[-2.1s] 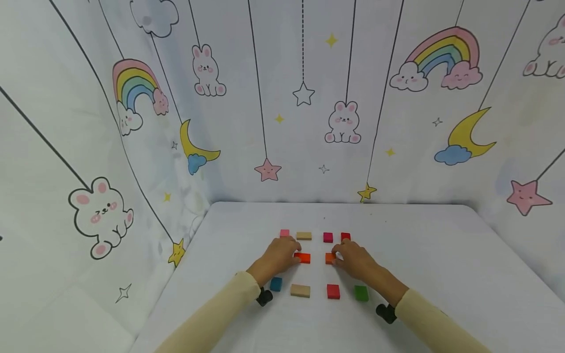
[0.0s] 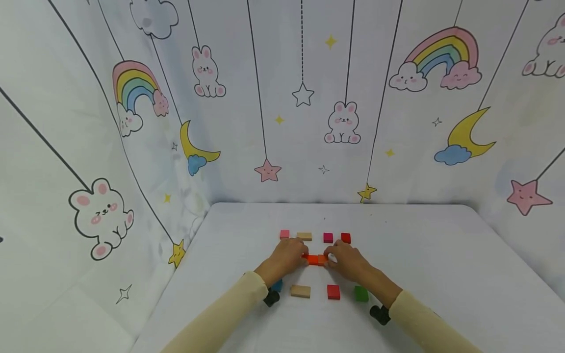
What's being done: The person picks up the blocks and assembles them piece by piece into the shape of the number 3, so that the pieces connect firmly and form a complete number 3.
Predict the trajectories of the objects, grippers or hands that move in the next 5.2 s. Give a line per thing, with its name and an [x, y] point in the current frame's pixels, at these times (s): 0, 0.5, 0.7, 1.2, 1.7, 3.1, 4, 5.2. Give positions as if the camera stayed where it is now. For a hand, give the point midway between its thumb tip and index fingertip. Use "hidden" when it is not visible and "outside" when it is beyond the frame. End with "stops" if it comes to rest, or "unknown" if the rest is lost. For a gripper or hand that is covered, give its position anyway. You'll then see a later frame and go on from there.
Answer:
red square block: [345, 237] [345, 237] [345, 237] [345, 237] [346, 238] [342, 247] [333, 249] [328, 251]
right hand: [327, 264] [324, 265] [324, 264] [338, 245] [351, 239] [348, 249] [338, 252] [332, 254]

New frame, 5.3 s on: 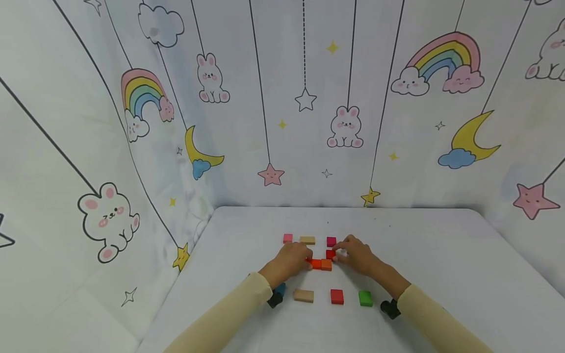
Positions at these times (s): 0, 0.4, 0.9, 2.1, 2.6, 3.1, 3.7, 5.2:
right hand: [336, 258] [334, 258] [334, 258] [335, 243] [336, 243] [335, 243] [334, 245] [333, 240]

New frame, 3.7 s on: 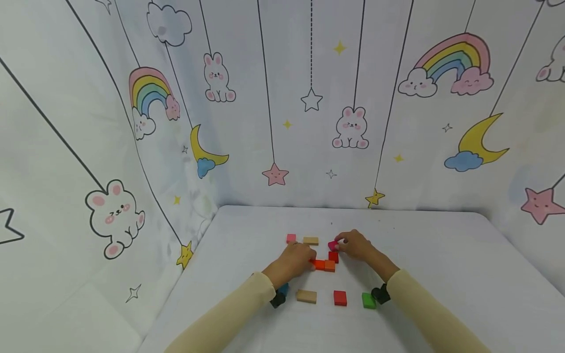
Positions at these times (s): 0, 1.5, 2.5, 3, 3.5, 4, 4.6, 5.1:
right hand: [338, 246] [337, 241] [314, 240] [313, 241] [316, 241] [320, 243] stops

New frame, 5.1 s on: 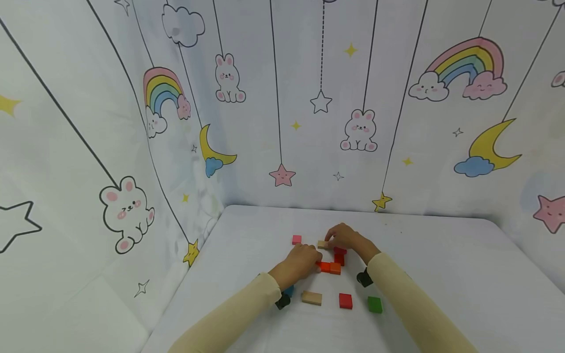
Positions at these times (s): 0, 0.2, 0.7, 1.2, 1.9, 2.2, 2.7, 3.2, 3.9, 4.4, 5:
pink square block: [297, 239] [297, 239] [297, 239] [297, 239] [296, 239] [296, 239] [298, 239] [305, 239] [310, 241] stops
right hand: [328, 246] [329, 246] [325, 244] [309, 238] [300, 240] [301, 240] [303, 241] [309, 242] [316, 243] stops

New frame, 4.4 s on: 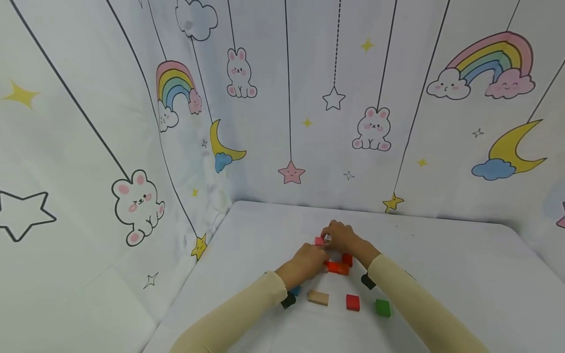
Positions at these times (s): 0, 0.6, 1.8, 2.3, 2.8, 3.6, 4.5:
green square block: [382, 308] [382, 308] [382, 308] [382, 308] [384, 308] [371, 293] [350, 281]
right hand: [324, 244] [325, 244] [365, 263] [392, 312] [389, 311] [376, 298] [356, 287]

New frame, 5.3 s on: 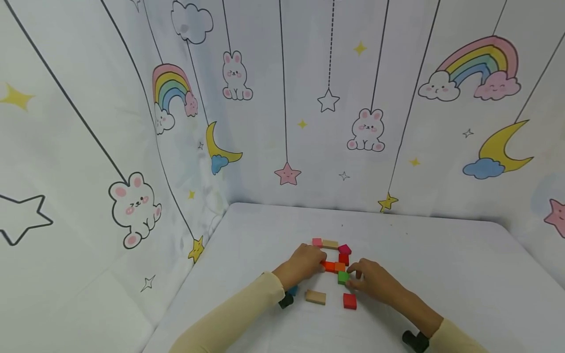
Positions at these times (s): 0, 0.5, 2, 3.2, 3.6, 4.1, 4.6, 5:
red square block: [350, 301] [350, 301] [350, 300] [347, 293] stops
right hand: [350, 283] [350, 282] [356, 305] [353, 300] stops

